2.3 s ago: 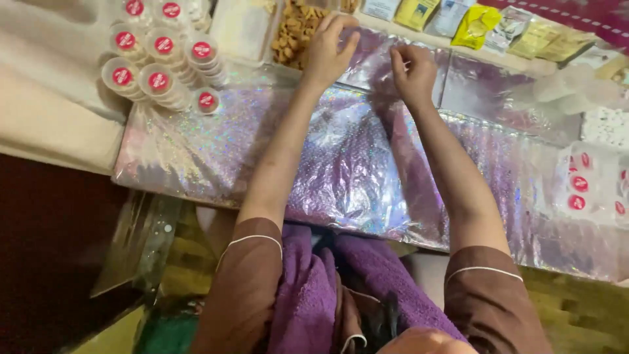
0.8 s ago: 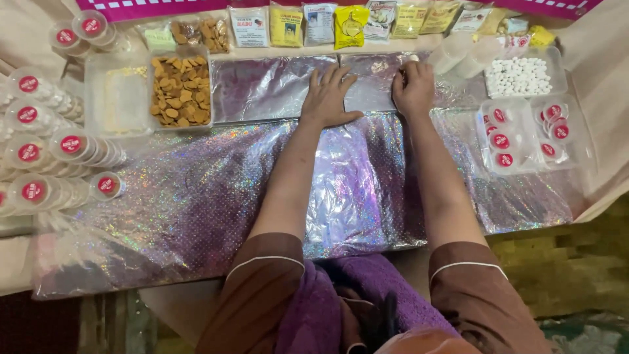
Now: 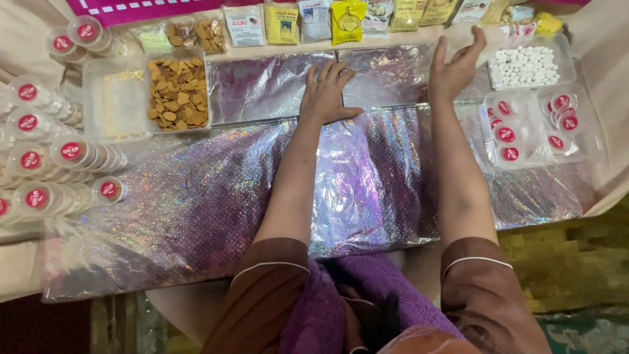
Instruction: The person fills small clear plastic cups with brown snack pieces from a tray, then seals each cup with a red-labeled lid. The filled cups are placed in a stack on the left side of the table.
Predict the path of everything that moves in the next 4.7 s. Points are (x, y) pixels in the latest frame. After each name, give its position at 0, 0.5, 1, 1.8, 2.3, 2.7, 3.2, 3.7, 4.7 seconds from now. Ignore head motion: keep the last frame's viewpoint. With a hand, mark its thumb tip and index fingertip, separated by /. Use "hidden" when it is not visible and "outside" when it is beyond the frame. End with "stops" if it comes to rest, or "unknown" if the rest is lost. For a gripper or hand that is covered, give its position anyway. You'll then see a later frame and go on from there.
small clear plastic cup: hidden (467, 29) (414, 36) (320, 63) (274, 69) (263, 68) stops
left hand: (362, 112)/(353, 72) (361, 111)/(353, 71) (361, 112)/(353, 71) (317, 100)/(314, 75) (264, 91)/(266, 76) (263, 92)/(260, 83) (257, 77)/(257, 66) (181, 75)/(188, 55) (198, 66)/(181, 68)
right hand: (446, 34)/(475, 27) (455, 24)/(477, 22) (401, 35)/(424, 19) (310, 65)/(329, 49) (260, 68)/(277, 45) (251, 73)/(270, 53) (266, 77)/(271, 51) (254, 76)/(272, 52) (253, 76)/(272, 52)

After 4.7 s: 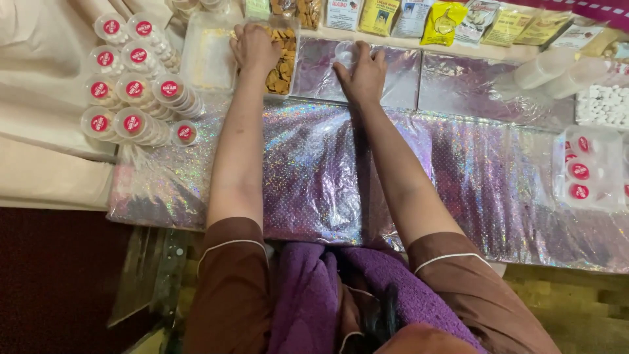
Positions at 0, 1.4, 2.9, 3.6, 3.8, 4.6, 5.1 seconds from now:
left hand: (281, 42)/(265, 40) (346, 53)/(338, 49) (333, 51)/(338, 49) (335, 41)/(335, 31) (339, 14)/(340, 1) (260, 26)/(261, 25) (276, 22)/(276, 7)
right hand: (334, 63)/(358, 43) (347, 65)/(356, 42) (343, 65)/(349, 60) (343, 64)/(360, 41) (340, 63)/(359, 42) stops

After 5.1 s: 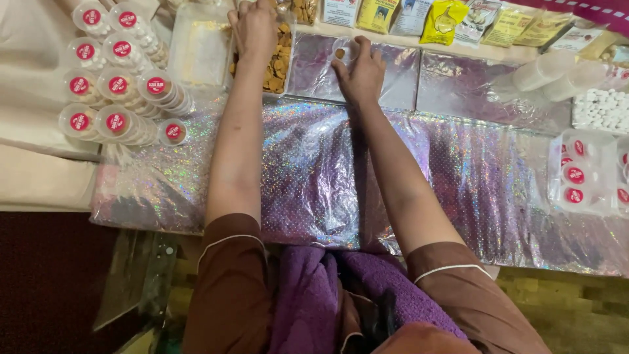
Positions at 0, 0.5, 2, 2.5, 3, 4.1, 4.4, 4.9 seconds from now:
brown snack piece: hidden (302, 11) (345, 53) stops
left hand: (268, 18)/(269, 2) (307, 17)/outside (340, 41)/(339, 43) (342, 42)/(345, 58) (339, 41)/(339, 40) (321, 39)/(326, 44) (331, 36)/(330, 38) unknown

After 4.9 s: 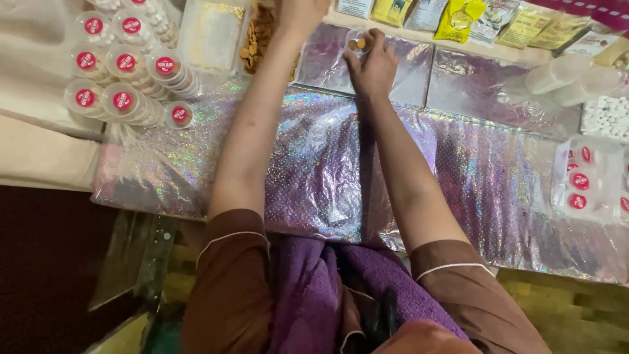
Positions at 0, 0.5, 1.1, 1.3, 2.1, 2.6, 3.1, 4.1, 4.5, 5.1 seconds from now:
brown snack piece: hidden hidden hidden hidden (341, 32) (364, 40) (357, 46) stops

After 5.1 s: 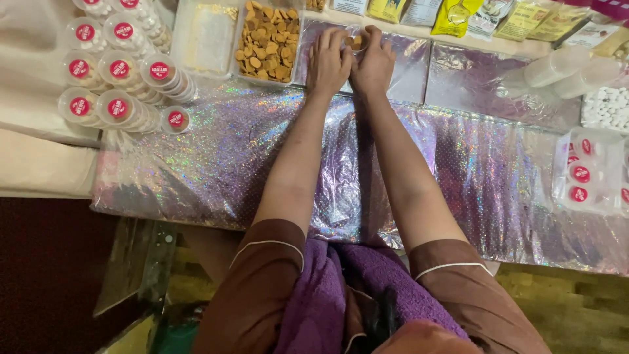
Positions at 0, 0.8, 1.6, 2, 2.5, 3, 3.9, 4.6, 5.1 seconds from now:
brown snack piece: hidden hidden hidden (300, 20) (353, 30) (353, 35) (356, 41) stops
left hand: (347, 48)/(348, 34) (334, 25)/(339, 12) (273, 37)/(285, 33) (299, 22)/(301, 13) (352, 33)/(351, 24) (356, 38)/(355, 33) (339, 41)/(343, 37) (338, 41)/(340, 36) (340, 3)/outside

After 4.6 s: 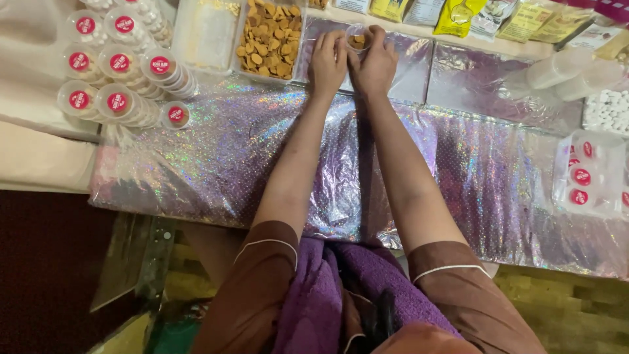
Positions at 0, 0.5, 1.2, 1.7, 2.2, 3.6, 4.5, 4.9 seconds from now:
left hand: (343, 39)/(345, 34) (345, 1)/outside (272, 13)/(283, 14) (278, 8)/(280, 17) unknown

